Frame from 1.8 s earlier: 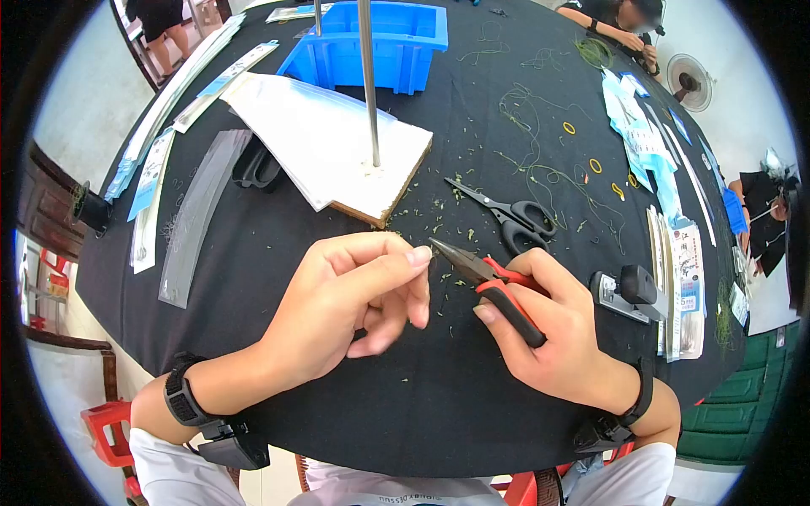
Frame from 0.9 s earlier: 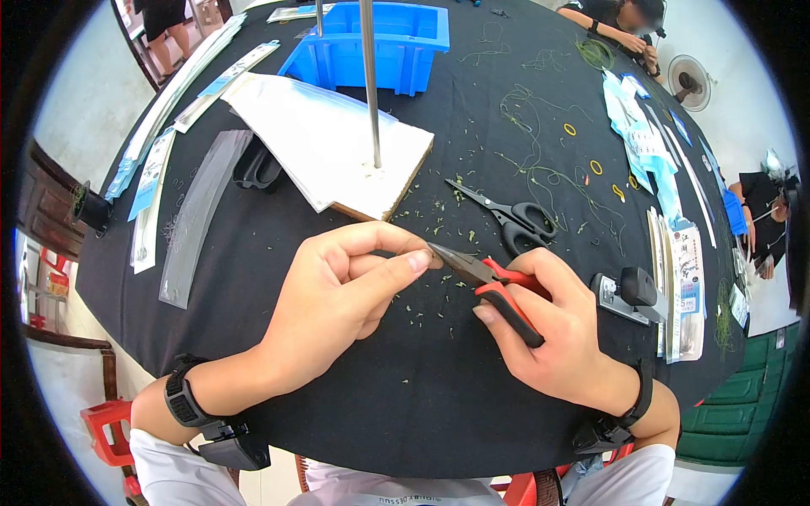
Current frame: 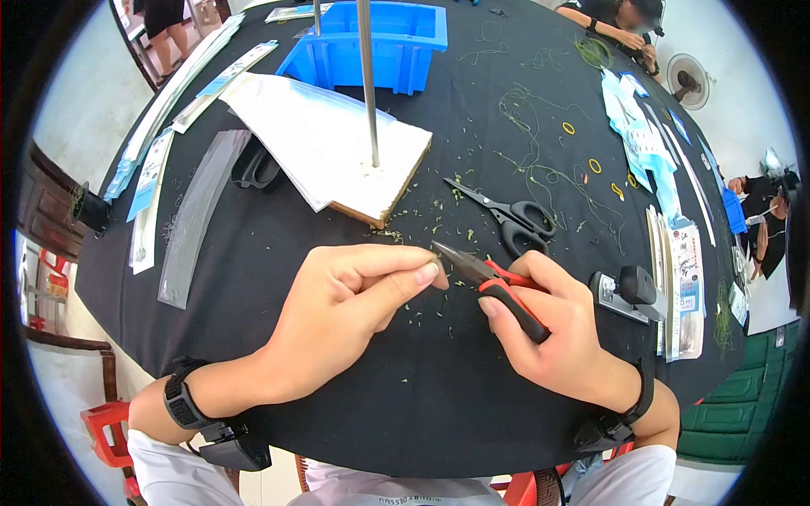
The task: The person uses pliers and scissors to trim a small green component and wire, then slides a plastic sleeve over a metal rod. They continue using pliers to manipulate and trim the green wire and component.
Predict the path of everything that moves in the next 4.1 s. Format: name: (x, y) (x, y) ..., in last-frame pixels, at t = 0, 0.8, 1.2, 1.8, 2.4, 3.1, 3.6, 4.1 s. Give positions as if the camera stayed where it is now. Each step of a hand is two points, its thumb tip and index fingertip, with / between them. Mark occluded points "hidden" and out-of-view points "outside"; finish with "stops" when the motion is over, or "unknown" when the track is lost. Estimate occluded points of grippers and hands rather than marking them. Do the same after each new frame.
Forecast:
red and black needle-nose pliers: (491, 277) (487, 278) (515, 257) (526, 262) (480, 309) (488, 320) (501, 311) (510, 289)
thin green wire with small component: (438, 262) (428, 251) (466, 297) (486, 297) (458, 284) (462, 287) (460, 287) (470, 319)
left hand: (427, 274)/(440, 283) (416, 259)/(419, 253) (444, 305)/(447, 294) (442, 271)/(459, 324) (442, 317)/(462, 292) (449, 282)/(462, 270) (445, 311)/(463, 294) (457, 325)/(466, 333)
right hand: (482, 309)/(493, 294) (482, 312)/(488, 293) (484, 318)/(484, 290) (498, 305)/(503, 283) (491, 326)/(493, 306) (484, 332)/(495, 317) (489, 325)/(497, 310) (487, 317)/(487, 302)

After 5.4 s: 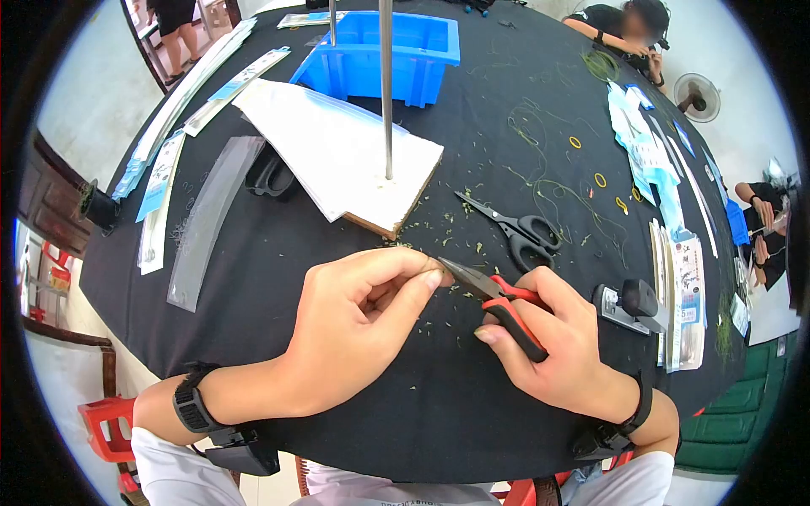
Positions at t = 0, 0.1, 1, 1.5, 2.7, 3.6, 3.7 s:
red and black needle-nose pliers: (496, 293) (498, 295) (496, 294) (492, 295) (473, 310) stops
black scissors: (511, 226) (511, 226) (511, 226) (511, 226) (511, 226) (506, 257) (515, 255)
thin green wire with small component: (442, 269) (443, 272) (444, 283) (443, 265) (481, 340) (445, 266) (441, 259)
left hand: (425, 280)/(435, 277) (427, 282)/(437, 288) (429, 298)/(433, 301) (427, 273)/(425, 266) (463, 342)/(466, 334) (433, 266)/(435, 260) (426, 262)/(429, 256)
right hand: (478, 337)/(503, 313) (479, 338)/(505, 316) (487, 327)/(506, 317) (485, 326)/(492, 316) (488, 354)/(484, 354) (512, 302)/(520, 288) (504, 340)/(517, 308)

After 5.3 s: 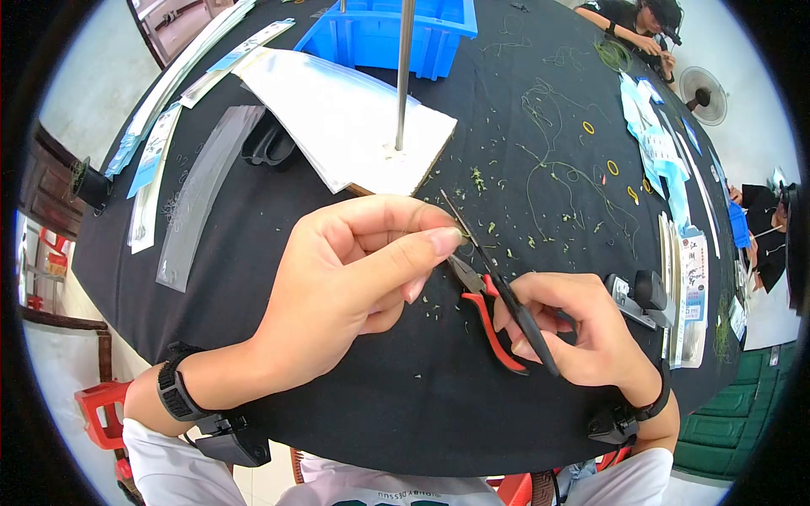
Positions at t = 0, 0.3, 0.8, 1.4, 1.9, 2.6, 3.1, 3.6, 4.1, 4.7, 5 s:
black scissors: (497, 278) (503, 286) (498, 282) (497, 280) (533, 237) (525, 264) (497, 285) stops
right hand: (511, 344)/(505, 316) (509, 365)/(509, 320) (510, 350)/(506, 316) (510, 337)/(508, 316) (534, 280)/(548, 263) (506, 357)/(521, 296) (501, 351)/(517, 303) (505, 341)/(513, 302) (507, 338)/(515, 304) (501, 335)/(514, 299) (499, 334)/(513, 299)

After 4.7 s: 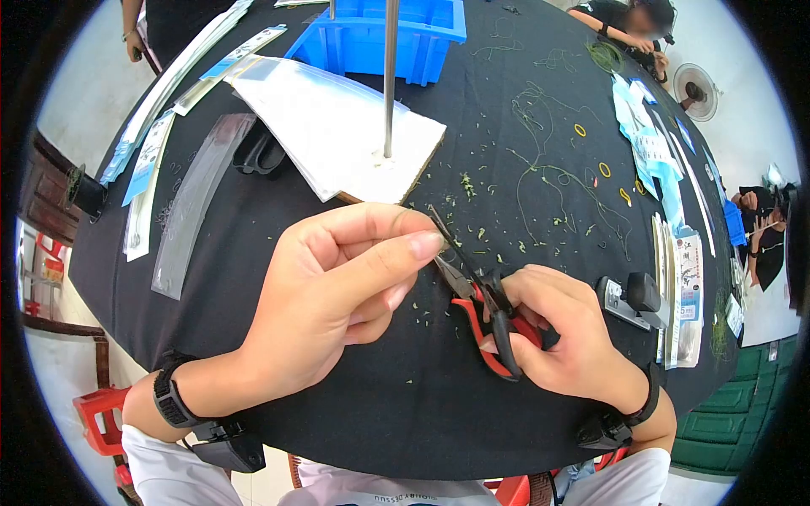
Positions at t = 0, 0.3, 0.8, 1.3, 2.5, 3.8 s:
black scissors: (486, 286) (486, 286) (505, 270) (493, 242) (486, 261) (486, 261)
thin green wire with small component: (444, 240) (445, 241) (446, 243) (475, 292) outside outside
right hand: (492, 340)/(504, 305) (490, 339)/(503, 304) (506, 325)/(520, 307) (527, 273)/(536, 253) outside unknown

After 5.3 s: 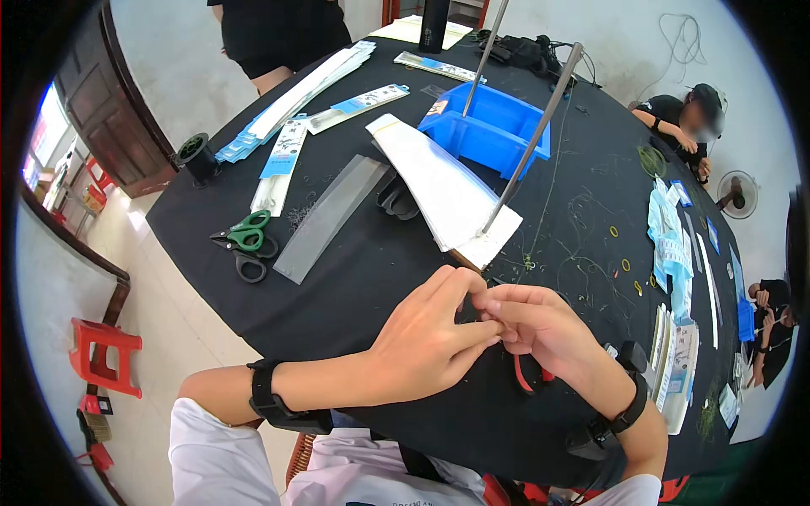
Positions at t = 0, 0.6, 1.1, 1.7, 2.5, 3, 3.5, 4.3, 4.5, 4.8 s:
thin green wire with small component: (542, 215) (552, 202) (555, 189) (556, 233) (555, 178) (552, 173) (546, 181) (555, 128) (565, 129) (565, 117)
left hand: (483, 341)/(496, 328) (489, 340)/(505, 322) (497, 339)/(509, 321) (508, 325)/(523, 307) (514, 302)/(529, 267) (513, 311)/(528, 263) (515, 311)/(528, 259) (569, 42)/(579, 30) (577, 54)/(582, 54) (583, 53)/(580, 53)
right hand: (492, 300)/(480, 306) (521, 271)/(513, 273) (556, 253)/(547, 245) (585, 190)/(572, 183) (603, 49)/(599, 40) (598, 48)/(601, 40) (572, 114)/(570, 107) (525, 196)/(504, 231) (535, 196)/(512, 237) (540, 204)/(513, 244)

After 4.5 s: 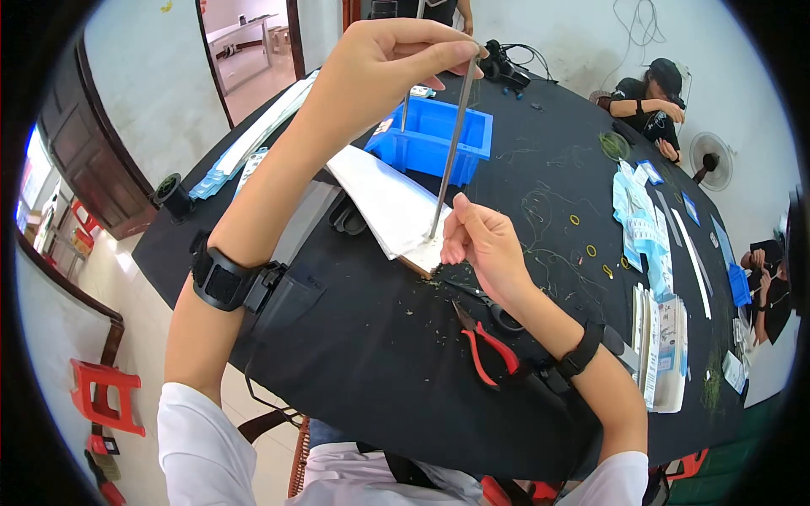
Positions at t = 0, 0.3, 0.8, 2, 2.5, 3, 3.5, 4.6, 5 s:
thin green wire with small component: (472, 124) (470, 113) (467, 122) (443, 216) (441, 223) (441, 212) (441, 212) (442, 205) (442, 201)
clear plastic sleeve: (392, 185) (392, 185) (392, 185) (393, 184) (408, 153) (410, 4) (426, 24) (460, 95) (460, 111)
left hand: (461, 51)/(475, 49) (466, 49)/(474, 49) (467, 31)/(474, 50) (398, 192)/(399, 200) (379, 144)/(390, 157) (423, 5)/(428, 15) (427, 22)/(424, 39) (464, 159)/(455, 137) (462, 164)/(451, 168)
right hand: (461, 194)/(446, 236) (468, 201)/(449, 242) (473, 213)/(453, 246) (448, 215)/(435, 248) (447, 217)/(432, 249) (445, 218)/(427, 249) (444, 216)/(427, 248) (441, 209)/(423, 239) (443, 203)/(423, 237)

